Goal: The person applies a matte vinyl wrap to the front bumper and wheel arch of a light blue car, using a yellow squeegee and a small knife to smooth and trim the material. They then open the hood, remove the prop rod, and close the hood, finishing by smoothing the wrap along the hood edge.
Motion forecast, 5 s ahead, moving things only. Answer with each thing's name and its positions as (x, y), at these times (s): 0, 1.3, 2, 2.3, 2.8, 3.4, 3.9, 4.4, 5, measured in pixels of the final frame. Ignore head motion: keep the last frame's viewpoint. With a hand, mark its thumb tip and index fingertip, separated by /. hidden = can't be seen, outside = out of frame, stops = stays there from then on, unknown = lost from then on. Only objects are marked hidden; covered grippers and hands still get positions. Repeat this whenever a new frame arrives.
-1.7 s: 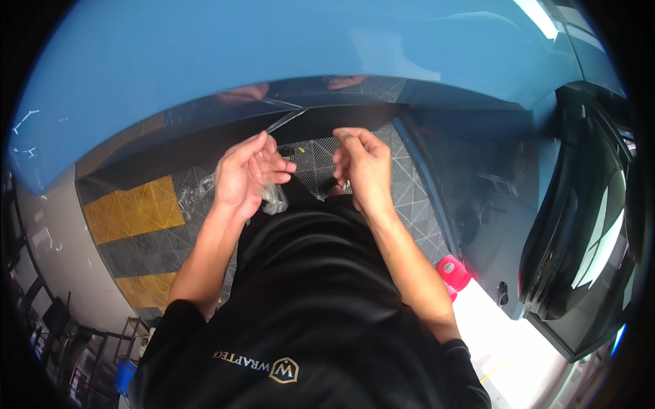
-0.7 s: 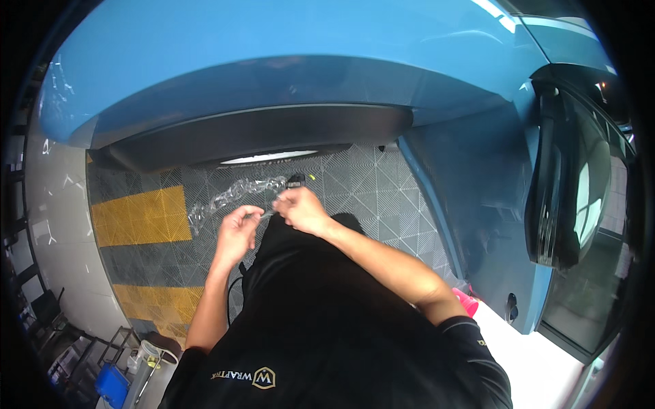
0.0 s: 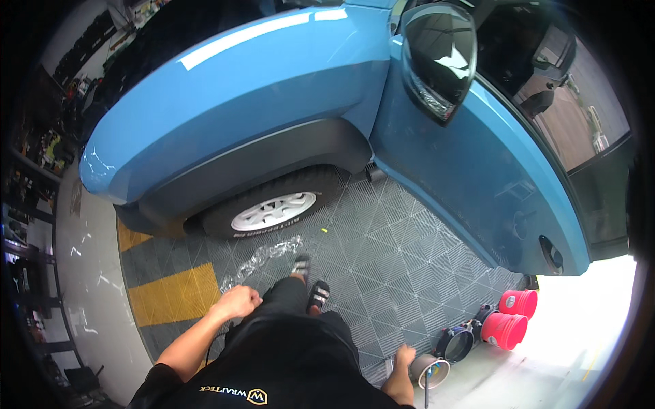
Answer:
light blue car door: (476, 169) (476, 169) (476, 169) (476, 169) (476, 169) (476, 169) (476, 169) (491, 179) (478, 140)
left hand: (260, 299)/(256, 302) (195, 314)/(195, 311) (276, 275)/(271, 272) (336, 188)/(340, 168) (345, 162)/(350, 140) (345, 159)/(345, 137) (363, 266)/(357, 256) (316, 309)/(313, 313) (359, 292)/(355, 291)
right hand: (402, 343)/(402, 348) (338, 364)/(335, 366) (380, 379)/(377, 379) (384, 381)/(381, 380) (407, 330)/(403, 328) (407, 349)/(403, 352) (536, 292)/(536, 290) (536, 251)/(547, 249) (549, 198)/(553, 196)

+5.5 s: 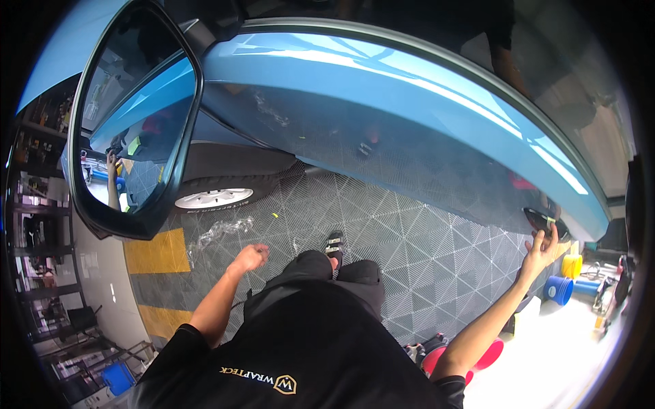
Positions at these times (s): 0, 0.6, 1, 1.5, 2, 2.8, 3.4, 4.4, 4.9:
light blue car door: (399, 118) (401, 127) (402, 101) (362, 62) (365, 67) hidden hidden hidden hidden
left hand: (264, 254)/(267, 251) (277, 246)/(278, 244) (297, 250)/(297, 248) (299, 312)/(299, 308) (284, 307)/(283, 302) (203, 303)/(207, 309) (185, 312)/(190, 313) (20, 186)/(22, 176) unknown
right hand: (542, 229)/(552, 222) (539, 206)/(550, 199) (535, 153)/(546, 146) (523, 81)/(524, 74) (518, 90)/(531, 86) (304, 204)/(306, 213) (139, 231)/(141, 231) unknown

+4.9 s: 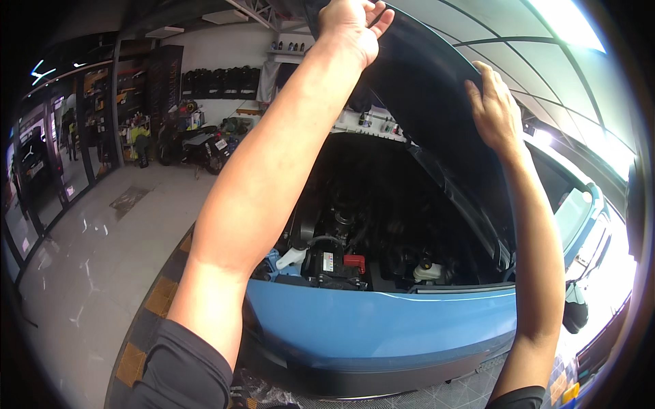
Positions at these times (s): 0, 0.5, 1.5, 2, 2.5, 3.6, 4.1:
left hand: outside (371, 9)/outside outside outside outside (393, 13)/(397, 17) (417, 17)/(419, 19)
right hand: (471, 82)/(479, 63) (483, 93)/(490, 73) (488, 100)/(496, 76) (493, 104)/(509, 79) (498, 108)/(506, 77) (489, 107)/(493, 75) (487, 105)/(492, 73)

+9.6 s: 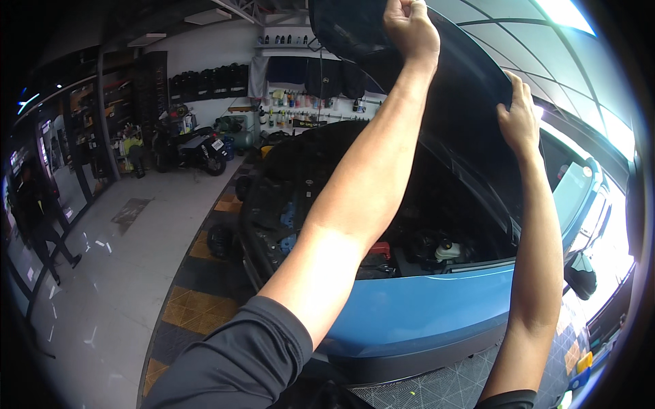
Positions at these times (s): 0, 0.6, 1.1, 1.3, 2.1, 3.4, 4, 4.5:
left hand: outside/(418, 7) outside outside outside outside/(404, 0) outside outside outside
right hand: (506, 103)/(507, 71) (506, 103)/(508, 70) (505, 103)/(505, 69) (505, 104)/(506, 69) (505, 105)/(506, 70) (504, 104)/(507, 70) (509, 89)/(519, 68) outside/(426, 6)

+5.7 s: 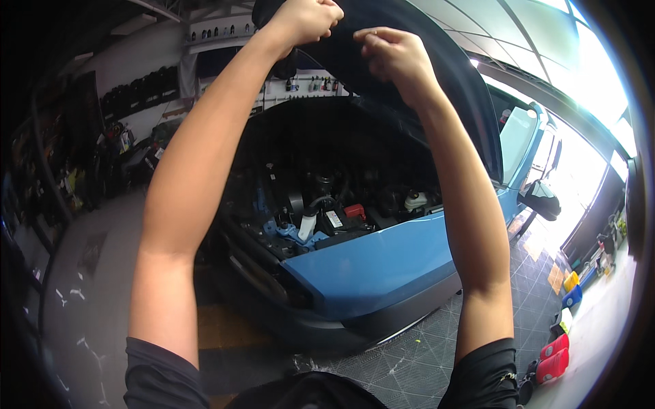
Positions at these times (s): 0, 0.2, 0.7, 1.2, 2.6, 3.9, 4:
light blue car hood: (435, 61) (435, 61) (435, 61) (435, 61) (361, 58) (382, 48) (383, 49)
metal hood prop rod: (264, 89) (264, 89) (264, 89) (264, 89) (264, 89) (286, 59) (288, 59)
left hand: (341, 11)/(341, 19) (330, 189)/(336, 176) (319, 375)/(318, 366) (205, 363)/(202, 358) (186, 194)/(190, 194) (281, 64)/(285, 63) (283, 63)/(288, 64)
right hand: (363, 35)/(354, 39) (370, 210)/(367, 211) (315, 365)/(323, 379) (199, 358)/(209, 370) (257, 67)/(256, 51) (289, 53)/(292, 46) (290, 55)/(293, 48)

